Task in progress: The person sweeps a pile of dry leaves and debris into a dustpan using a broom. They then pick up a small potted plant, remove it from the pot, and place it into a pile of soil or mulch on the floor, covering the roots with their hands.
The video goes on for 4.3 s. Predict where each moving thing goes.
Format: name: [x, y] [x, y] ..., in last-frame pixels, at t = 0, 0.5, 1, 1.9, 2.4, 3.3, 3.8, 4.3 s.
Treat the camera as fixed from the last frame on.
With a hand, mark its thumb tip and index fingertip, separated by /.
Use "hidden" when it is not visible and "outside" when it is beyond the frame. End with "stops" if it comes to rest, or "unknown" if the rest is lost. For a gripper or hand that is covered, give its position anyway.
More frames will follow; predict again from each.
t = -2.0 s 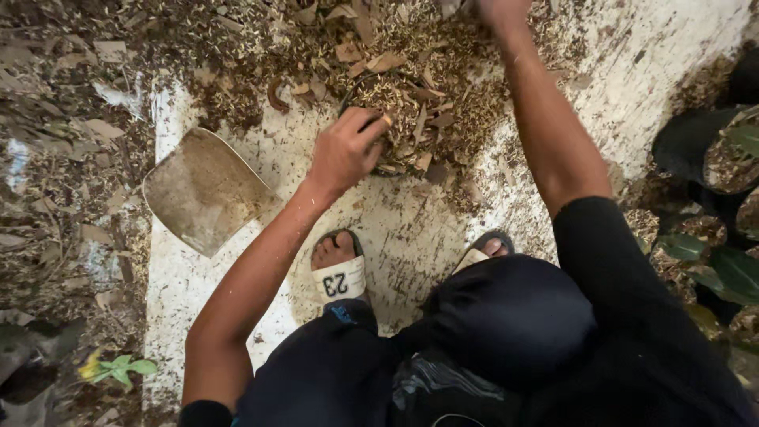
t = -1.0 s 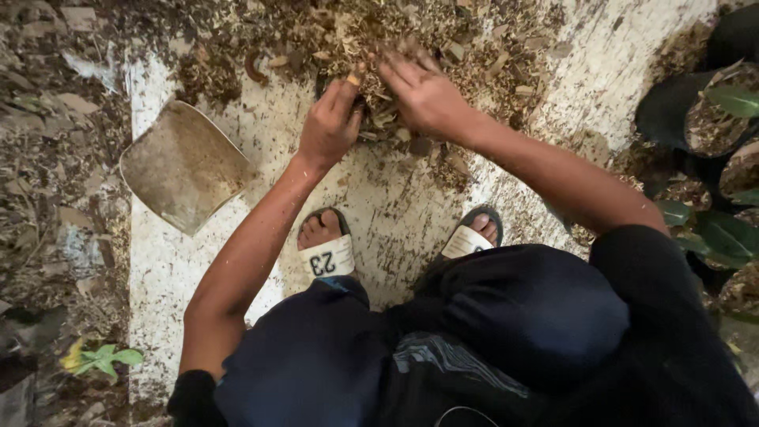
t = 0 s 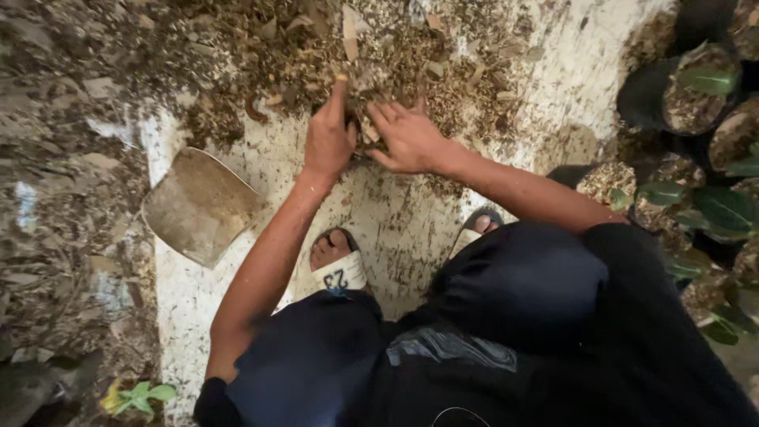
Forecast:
left hand: [346, 129]/[337, 84] [346, 130]/[337, 84] [349, 132]/[337, 84] [343, 134]/[349, 97] [358, 165]/[322, 115] [346, 143]/[339, 89] [339, 138]/[338, 90] [353, 141]/[340, 96]
right hand: [372, 157]/[373, 107] [391, 126]/[369, 88] [385, 120]/[367, 94] [401, 91]/[394, 73] unknown

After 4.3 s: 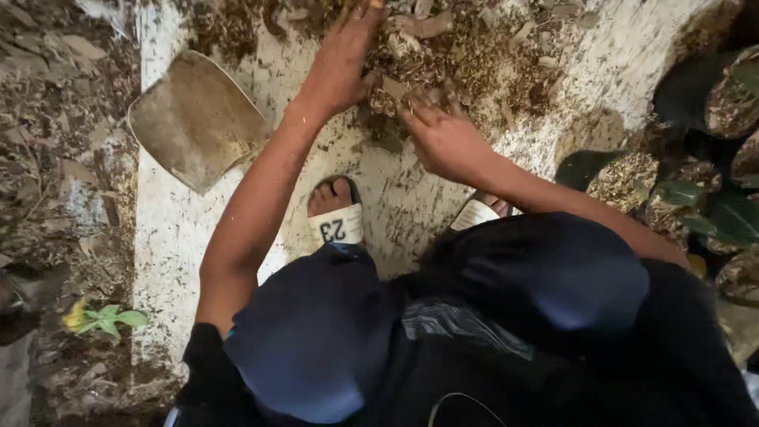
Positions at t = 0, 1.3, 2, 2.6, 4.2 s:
left hand: [383, 80]/[383, 21] [381, 92]/[363, 31] [351, 65]/[339, 20] [405, 123]/[388, 15] [383, 112]/[380, 27]
right hand: [424, 153]/[409, 120] outside [391, 40]/[379, 23] [399, 100]/[431, 10] [403, 124]/[428, 51]

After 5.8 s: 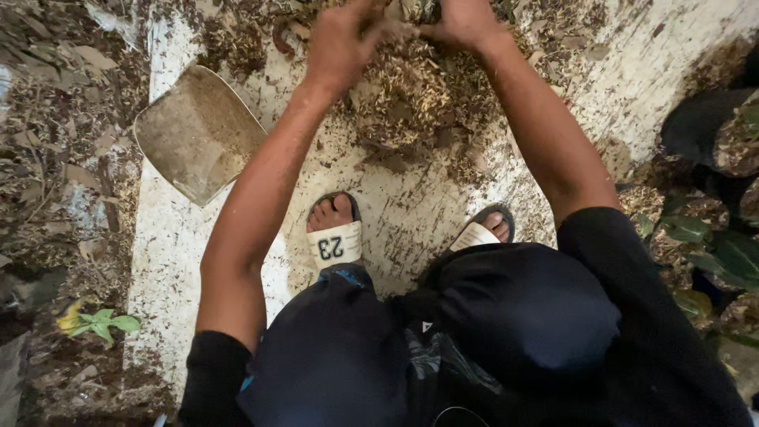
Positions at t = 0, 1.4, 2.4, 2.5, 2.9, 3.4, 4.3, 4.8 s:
black pot filled with mulch: [400, 98] [400, 98] [400, 98] [400, 98] [400, 98] [385, 93] [580, 94] [581, 104]
left hand: [383, 24]/outside [382, 141]/[359, 100] [369, 101]/[350, 57] [364, 93]/[332, 49] [336, 53]/[304, 26] [325, 55]/[294, 24] [519, 61]/outside [553, 70]/[560, 14]

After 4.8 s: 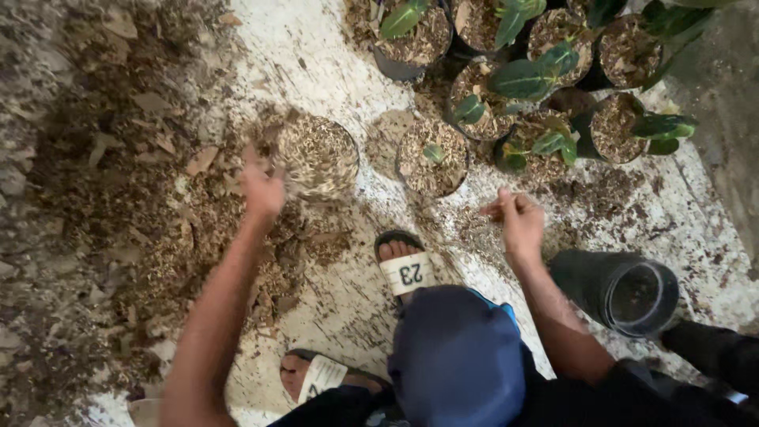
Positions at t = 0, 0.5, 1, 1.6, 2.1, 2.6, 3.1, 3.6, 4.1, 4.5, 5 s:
black pot filled with mulch: [315, 157] [316, 154] [339, 172] [346, 178] [348, 185] [350, 188] [355, 201] [353, 196] [346, 189] [366, 203] outside
black pot with tiny seedling: [432, 158] [434, 158] [416, 131] [407, 133] [405, 132] [404, 137] [422, 144] [418, 156] [419, 154] [432, 146] outside
black pot with two-leaf plant: [412, 37] [412, 37] [412, 37] [412, 37] [412, 37] [412, 37] [412, 37] [396, 58] [395, 51] [367, 56] outside
left hand: [279, 167]/[245, 145] [295, 180]/[256, 160] [304, 186]/[277, 144] [321, 161]/[292, 124] [336, 166]/[350, 136] [339, 138]/[328, 100] [363, 20]/[363, 13] [373, 22]/[376, 14] [376, 13]/outside [349, 9]/outside outside
right hand: [502, 189]/[490, 197] [464, 178]/[462, 177] [444, 160]/[446, 155] [425, 175]/[427, 171] [382, 174]/[387, 160] [388, 175]/[384, 161] [403, 179]/[401, 172] [396, 183]/[394, 173] [395, 190]/[394, 165] [411, 188]/[410, 172] outside

